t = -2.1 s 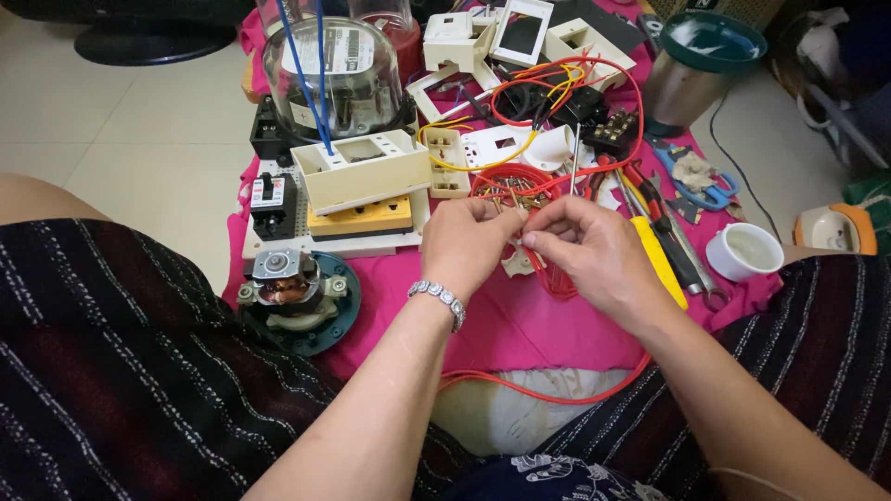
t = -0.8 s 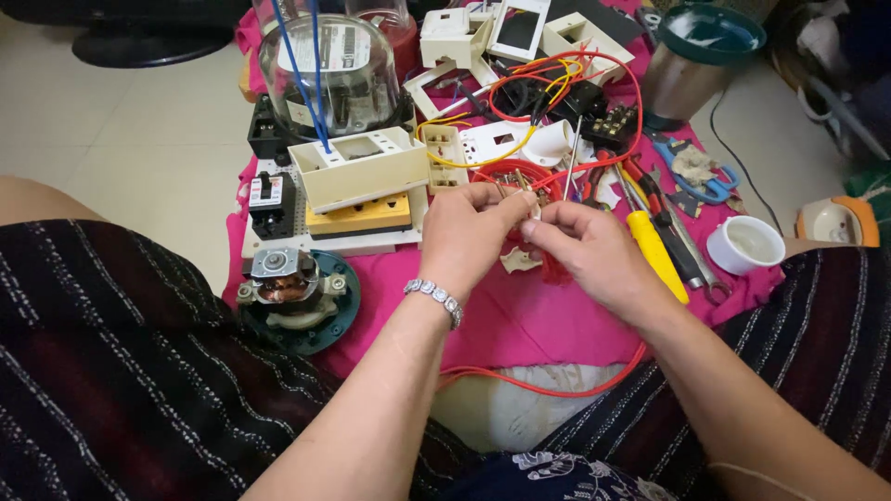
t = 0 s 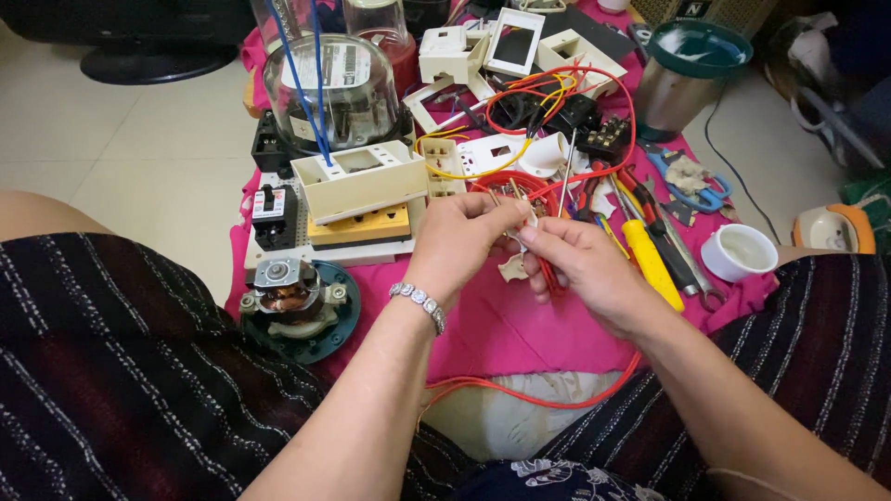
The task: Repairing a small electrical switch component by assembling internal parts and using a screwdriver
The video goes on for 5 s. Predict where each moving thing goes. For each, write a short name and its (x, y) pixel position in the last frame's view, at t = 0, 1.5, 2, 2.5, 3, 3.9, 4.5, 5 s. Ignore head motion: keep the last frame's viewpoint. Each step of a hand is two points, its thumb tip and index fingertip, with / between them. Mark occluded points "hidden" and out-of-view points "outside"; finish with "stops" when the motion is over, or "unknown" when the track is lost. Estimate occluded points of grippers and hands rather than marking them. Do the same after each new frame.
white two-pin plug body: (528, 220) (522, 226) (525, 221) (516, 231) (515, 236) (468, 202) (491, 219) (496, 208)
red power cord: (571, 405) (568, 402) (569, 404) (571, 403) (572, 400) (613, 335) (609, 370) (601, 383)
left hand: (527, 212)/(519, 225) (524, 216)/(510, 235) (522, 213)/(510, 230) (521, 216)/(509, 235) (519, 220)/(508, 234) (468, 194)/(472, 208) (489, 214)/(488, 226) (503, 228)/(495, 211)
right hand: (524, 227)/(529, 258) (521, 233)/(519, 257) (515, 226)/(530, 261) (526, 231)/(519, 258) (516, 249)/(523, 280) (575, 228)/(572, 214) (553, 257)/(548, 252) (530, 274)/(526, 260)

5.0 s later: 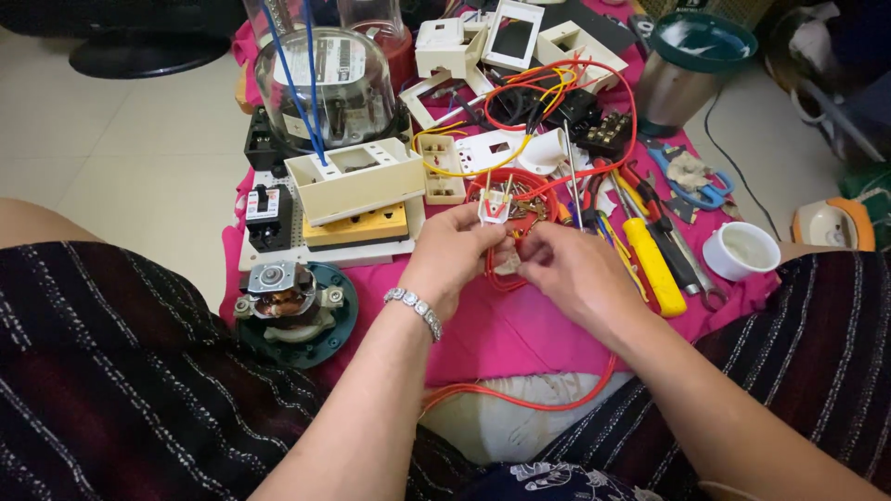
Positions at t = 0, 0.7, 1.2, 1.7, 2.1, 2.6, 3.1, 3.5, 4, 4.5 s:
white two-pin plug body: (494, 209) (485, 211) (504, 215) (523, 227) (529, 227) (527, 229) (527, 233) (526, 227) (532, 224) (537, 225)
white plug cover: (508, 260) (520, 251) (539, 217) (534, 229) (536, 226) (533, 230) (531, 237) (532, 229) (536, 228) (540, 225)
red power cord: (601, 387) (602, 381) (606, 374) (607, 378) (609, 375) stops
left hand: (501, 230)/(493, 211) (495, 229)/(483, 214) (509, 238)/(499, 224) (519, 252)/(524, 229) (534, 245)/(529, 226) (535, 251)/(526, 235) (542, 261)/(536, 238) (538, 250)/(531, 227) (541, 248)/(536, 221) (545, 249)/(540, 239)
right hand: (529, 276)/(524, 262) (534, 270)/(525, 252) (550, 221)/(545, 192) (546, 224)/(551, 204) (539, 223)/(546, 208) (541, 220)/(542, 210) (542, 224)/(543, 216) (543, 214)/(552, 196) (548, 211)/(542, 203) (550, 211)/(548, 202)

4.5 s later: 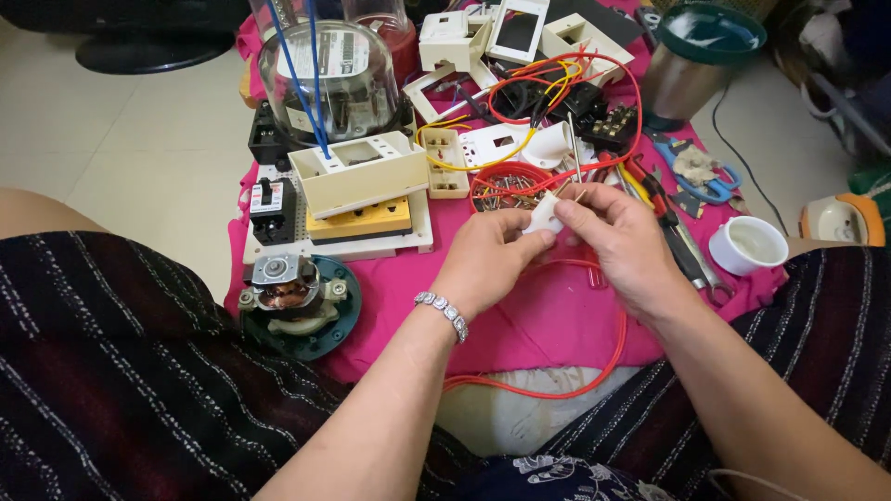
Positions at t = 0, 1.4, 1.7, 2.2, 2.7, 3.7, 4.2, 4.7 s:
white two-pin plug body: (542, 218) (547, 223) (530, 200) (553, 207) (547, 221) (485, 212) stops
white plug cover: (546, 214) (550, 220) (534, 200) (553, 209) (548, 222) (487, 212) stops
red power cord: (613, 365) (612, 361) (602, 353) (586, 346) (581, 343) (548, 326) (556, 343) (558, 343)
red dish of screws: (510, 188) (510, 188) (510, 188) (510, 188) (510, 188) (514, 204) (523, 228) (530, 227)
left hand: (550, 243)/(544, 232) (551, 242)/(553, 241) (528, 223)/(521, 212) (554, 236)/(544, 191) (549, 238)/(540, 210) (481, 234)/(474, 219) (475, 230)/(471, 215) (482, 230)/(480, 215)
right hand: (555, 203)/(553, 195) (554, 195)/(546, 201) (575, 179)/(557, 196) (572, 201)/(556, 177) (562, 217)/(548, 206) (552, 249)/(541, 234) (549, 246)/(545, 239) (575, 214)/(550, 218)

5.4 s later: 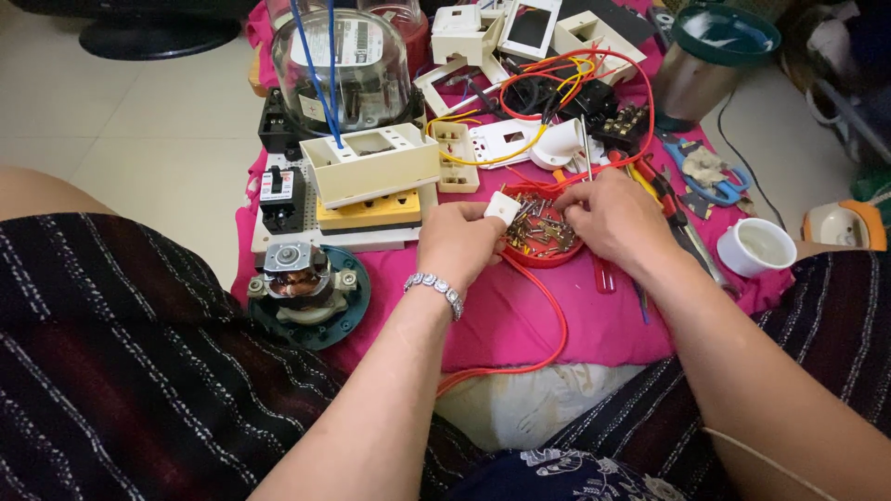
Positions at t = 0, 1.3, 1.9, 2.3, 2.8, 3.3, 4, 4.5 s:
white two-pin plug body: (501, 210) (507, 209) (507, 211) (515, 210) (518, 210) (521, 208) (534, 204) (499, 182)
white plug cover: (503, 210) (508, 209) (508, 211) (517, 210) (519, 210) (523, 209) (536, 206) (501, 184)
left hand: (495, 231)/(489, 215) (497, 232)/(493, 215) (500, 233)/(495, 217) (510, 233)/(503, 217) (513, 233)/(504, 218) (519, 231)/(513, 217) (532, 226)/(533, 195) (492, 195)/(491, 191)
right hand: (573, 212)/(558, 210) (566, 212)/(556, 209) (556, 210)/(551, 215) (544, 205)/(542, 202) (527, 211)/(542, 191) (532, 204)/(535, 183) (539, 183)/(552, 179) (572, 174)/(574, 165)

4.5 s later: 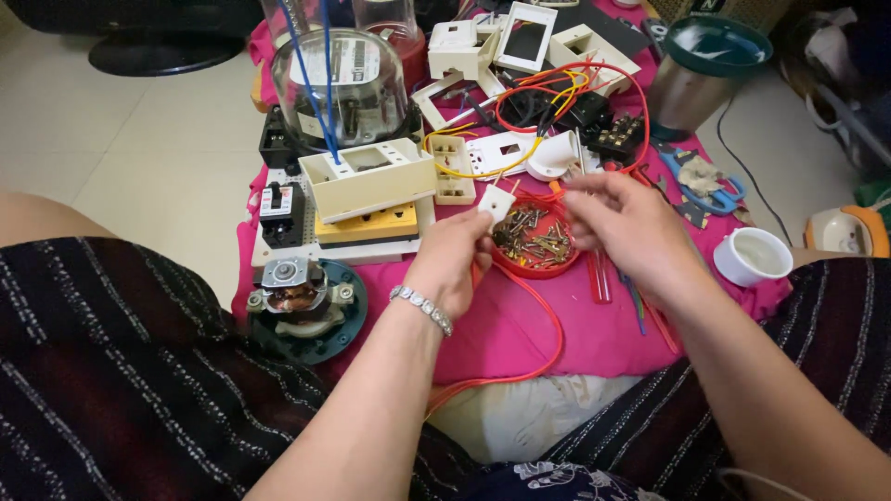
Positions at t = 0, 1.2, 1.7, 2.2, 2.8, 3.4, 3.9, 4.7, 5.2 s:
white two-pin plug body: (496, 203) (512, 205) (522, 209) (517, 202) (496, 211) (500, 210) (505, 208) (514, 208) (498, 205)
white plug cover: (497, 205) (513, 205) (524, 209) (518, 202) (497, 212) (501, 212) (506, 210) (515, 210) (500, 205)
red power cord: (558, 351) (586, 357) (593, 364) (585, 353) (565, 351) (566, 351) (566, 347) stops
small metal screw: hidden hidden (592, 248) (557, 231) (514, 209) (509, 217) (511, 215) hidden hidden
left hand: (488, 216)/(488, 211) (513, 214)/(503, 213) (522, 221)/(511, 217) (517, 214)/(503, 211) (496, 225)/(484, 223) (503, 223)/(490, 219) (507, 221)/(493, 218) (518, 219)/(499, 218) (500, 214)/(488, 210)
right hand: (565, 195)/(569, 186) (605, 231)/(595, 222) (600, 249)/(588, 239) (587, 235)/(593, 234) (525, 220)/(522, 206) (517, 226)/(513, 219) (518, 220)/(517, 217) (524, 214)/(546, 208) (565, 188)/(581, 189)

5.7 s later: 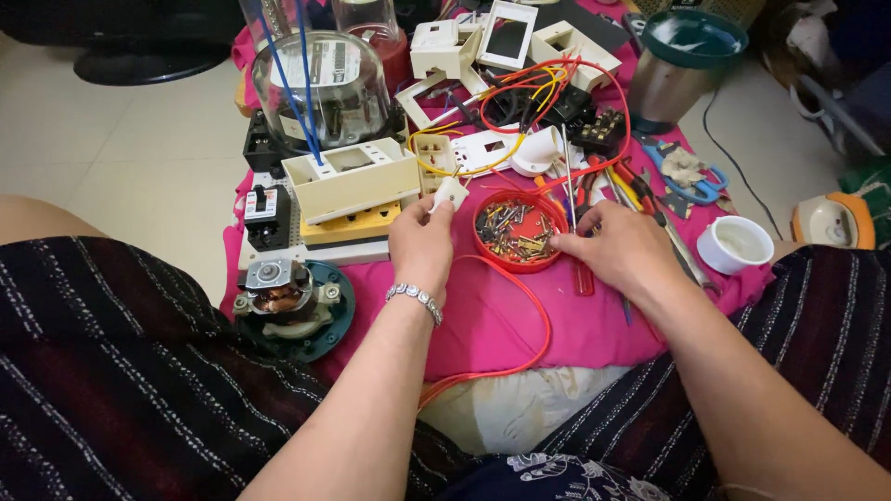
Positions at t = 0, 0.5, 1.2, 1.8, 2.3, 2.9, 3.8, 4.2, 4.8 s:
red-handled long screwdriver: (574, 220) (575, 202) (539, 258) (545, 260) (540, 266) (535, 264) stops
right hand: (556, 244)/(581, 236) (576, 246)/(579, 234) (581, 302)/(559, 271) (588, 308)/(561, 268) (572, 313)/(574, 296) (572, 311)/(576, 297) (564, 302)/(563, 301) (569, 297)/(560, 313) (566, 316)/(567, 308)

